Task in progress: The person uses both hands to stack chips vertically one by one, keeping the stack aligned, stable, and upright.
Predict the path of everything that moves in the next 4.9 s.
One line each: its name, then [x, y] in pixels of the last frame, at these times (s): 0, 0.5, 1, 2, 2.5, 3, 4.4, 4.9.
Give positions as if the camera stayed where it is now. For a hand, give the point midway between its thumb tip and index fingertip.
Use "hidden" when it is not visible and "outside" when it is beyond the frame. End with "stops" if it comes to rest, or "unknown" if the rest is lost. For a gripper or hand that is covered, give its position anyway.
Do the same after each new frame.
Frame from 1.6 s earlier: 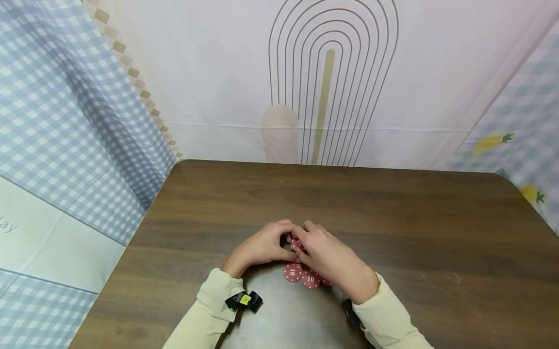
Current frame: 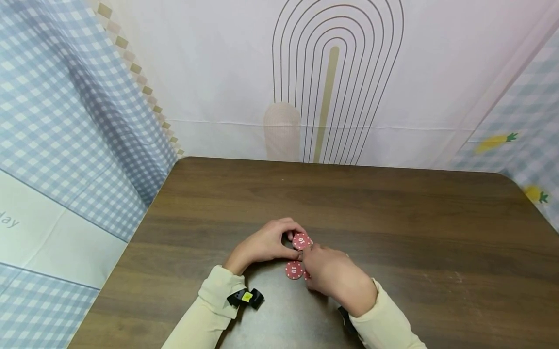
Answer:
red poker chip: [307, 276] [306, 277] [300, 258] [295, 245] [295, 243] [295, 244] [302, 240] [302, 240]
right hand: [313, 274] [311, 276] [303, 257] [301, 247] [300, 245] [299, 243] [336, 251] [332, 254]

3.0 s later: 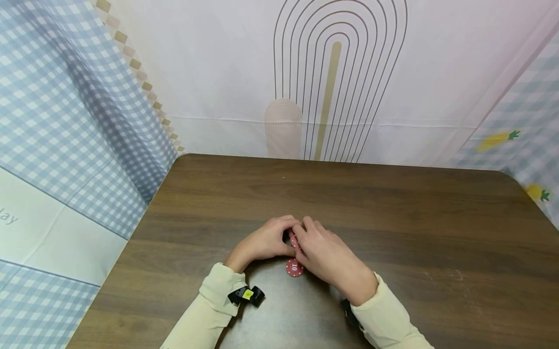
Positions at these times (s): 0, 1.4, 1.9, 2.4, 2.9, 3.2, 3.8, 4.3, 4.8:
green poker chip: hidden hidden hidden [329, 247] [328, 239] [312, 227] [298, 233] stops
right hand: [300, 241] [337, 249] [332, 252] [331, 242] [333, 239] [316, 233] [303, 235] [294, 239] [297, 244]

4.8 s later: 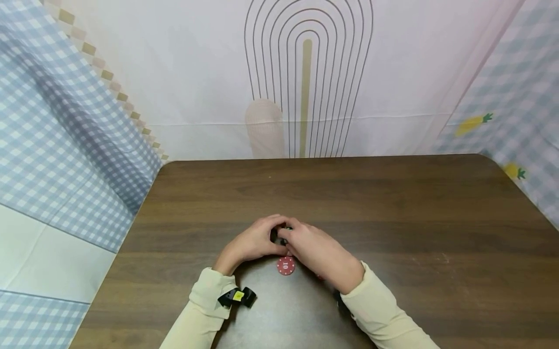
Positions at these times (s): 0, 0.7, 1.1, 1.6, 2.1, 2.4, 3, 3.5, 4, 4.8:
red poker chip: [321, 271] [321, 271] [321, 271] hidden hidden hidden [302, 236] [291, 242] [285, 238] [289, 237]
right hand: [285, 242] [290, 243] [295, 242] [311, 261] [318, 266] [321, 264] [309, 237] [293, 236] [288, 235] [276, 252]

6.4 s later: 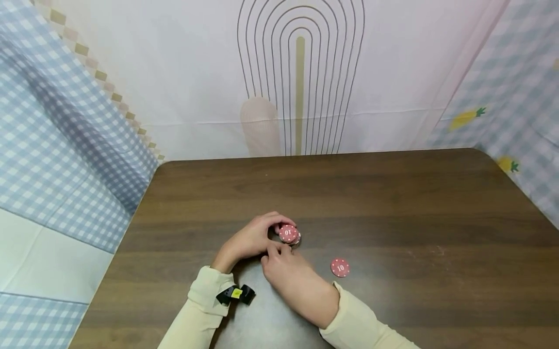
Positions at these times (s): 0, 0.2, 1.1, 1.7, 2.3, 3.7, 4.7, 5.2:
red poker chip: [340, 268] [340, 268] hidden hidden hidden hidden [281, 233] [288, 235]
right hand: [275, 264] [276, 267] [291, 235] [284, 231] [292, 232] [322, 250] [283, 233] [287, 235]

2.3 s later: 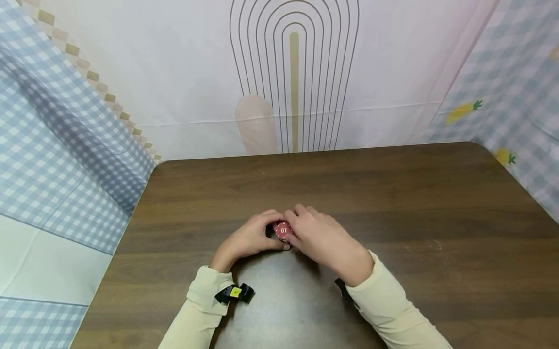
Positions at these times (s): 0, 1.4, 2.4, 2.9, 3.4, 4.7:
left hand: [292, 235] [293, 236] [289, 235] [290, 236] [269, 210] [259, 195]
right hand: [290, 230] [320, 247] [280, 231] [285, 233] [288, 240] [321, 189]

